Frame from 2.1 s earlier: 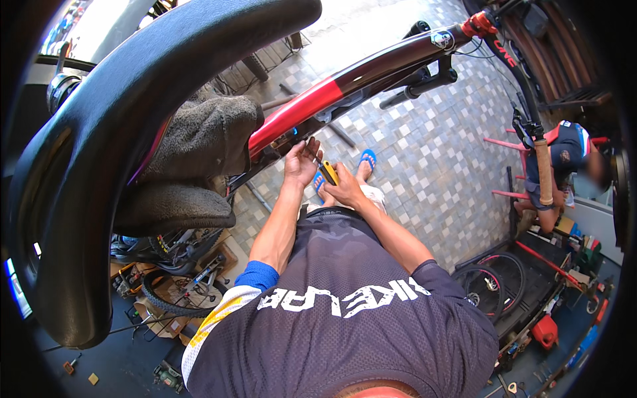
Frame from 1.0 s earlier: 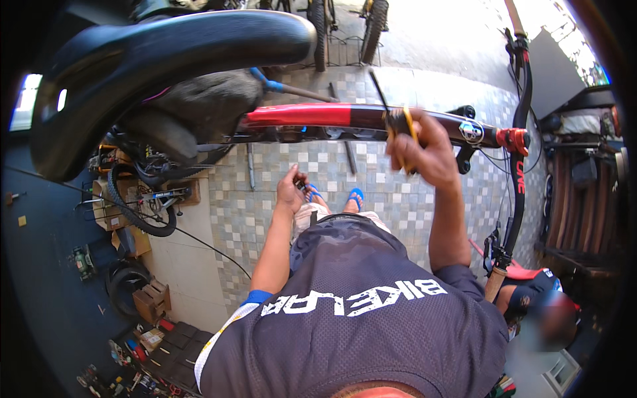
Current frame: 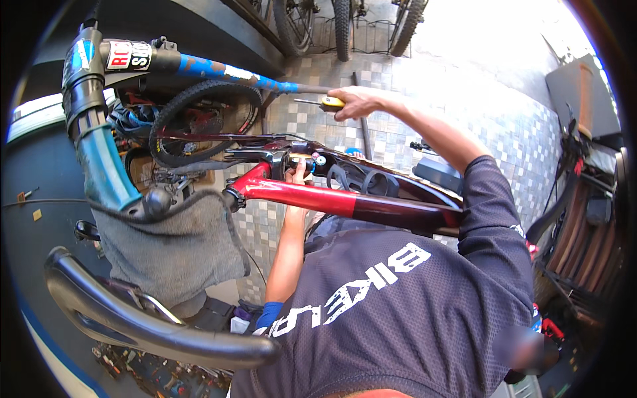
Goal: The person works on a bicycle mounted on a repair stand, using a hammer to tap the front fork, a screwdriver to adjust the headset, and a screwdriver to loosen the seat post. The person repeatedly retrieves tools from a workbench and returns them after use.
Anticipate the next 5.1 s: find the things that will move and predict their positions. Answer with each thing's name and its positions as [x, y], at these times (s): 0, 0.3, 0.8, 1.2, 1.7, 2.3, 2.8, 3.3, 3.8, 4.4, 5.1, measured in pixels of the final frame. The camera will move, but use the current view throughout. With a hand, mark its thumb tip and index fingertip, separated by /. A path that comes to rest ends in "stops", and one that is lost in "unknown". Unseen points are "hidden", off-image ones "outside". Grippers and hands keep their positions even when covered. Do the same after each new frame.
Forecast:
yellow and black folding hex key tool: [331, 103] [322, 127] [308, 92] [355, 6] [368, 270] [320, 205] [320, 187] [315, 186] [311, 186] [306, 185] [298, 185]
black and gold rear shock absorber: [299, 160] [299, 160] [299, 160] [292, 155] [285, 150] [286, 157] [285, 152] [275, 154] stops
left hand: [299, 159]/[301, 167] [303, 158]/[307, 164] [296, 179]/[299, 179] [237, 159]/[239, 159] [251, 139]/[255, 143] [261, 137]/[259, 144] [263, 137]/[262, 144] [257, 137]/[263, 146] [231, 146]/[242, 147] [238, 147]/[245, 147] [246, 146]/[249, 145]
right hand: [337, 119]/[335, 109] [322, 144]/[323, 140] [296, 107]/[310, 108] outside [391, 258]/[390, 232] [324, 173]/[333, 165] [322, 152]/[339, 153] [323, 149]/[327, 151] [320, 150]/[322, 153] [317, 155]/[323, 156] [312, 153]/[309, 160]

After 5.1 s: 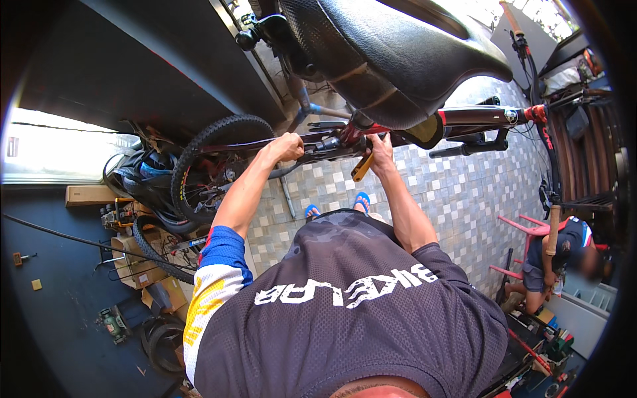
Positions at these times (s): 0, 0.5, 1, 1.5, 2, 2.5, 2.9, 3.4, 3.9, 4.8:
yellow and black folding hex key tool: [363, 166] [363, 168] [364, 167] [365, 167] [373, 166] [368, 167] [368, 167] [366, 173] [375, 175] [306, 270]
black and gold rear shock absorber: [333, 144] [331, 143] [333, 141] [336, 142] [334, 142] [331, 143] [331, 145] [318, 148] [283, 149] [262, 305]
left hand: [299, 151]/[299, 152] [287, 150]/[293, 150] [300, 150]/[301, 141] [301, 151]/[303, 141] [308, 149]/[311, 146] [294, 143]/[301, 152] [308, 139]/[301, 153] [285, 137]/[294, 144] [250, 143]/[260, 145] [224, 334]/[224, 313]
right hand: [368, 132]/[368, 138] [374, 135]/[377, 137] [376, 134]/[379, 136] [376, 135]/[381, 133] [381, 133]/[389, 132] [378, 128]/[385, 131] [370, 129]/[377, 131] [356, 139]/[358, 143] [367, 138]/[365, 146] [303, 292]/[298, 287]

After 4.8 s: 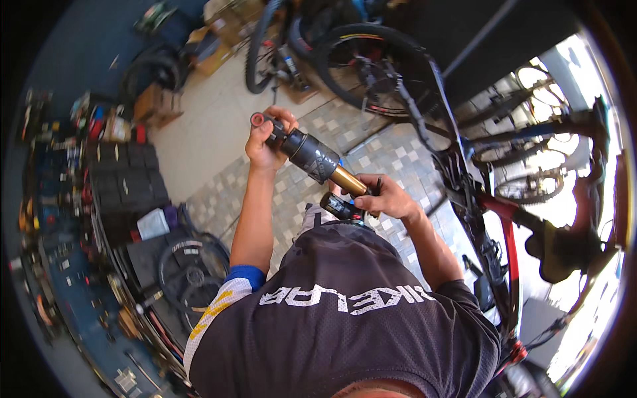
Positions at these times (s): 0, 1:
black and gold rear shock absorber: [317, 161] [143, 249]
left hand: [257, 125]/[284, 117] [137, 265]/[139, 242]
right hand: [354, 205]/[344, 194] [172, 254]/[162, 238]

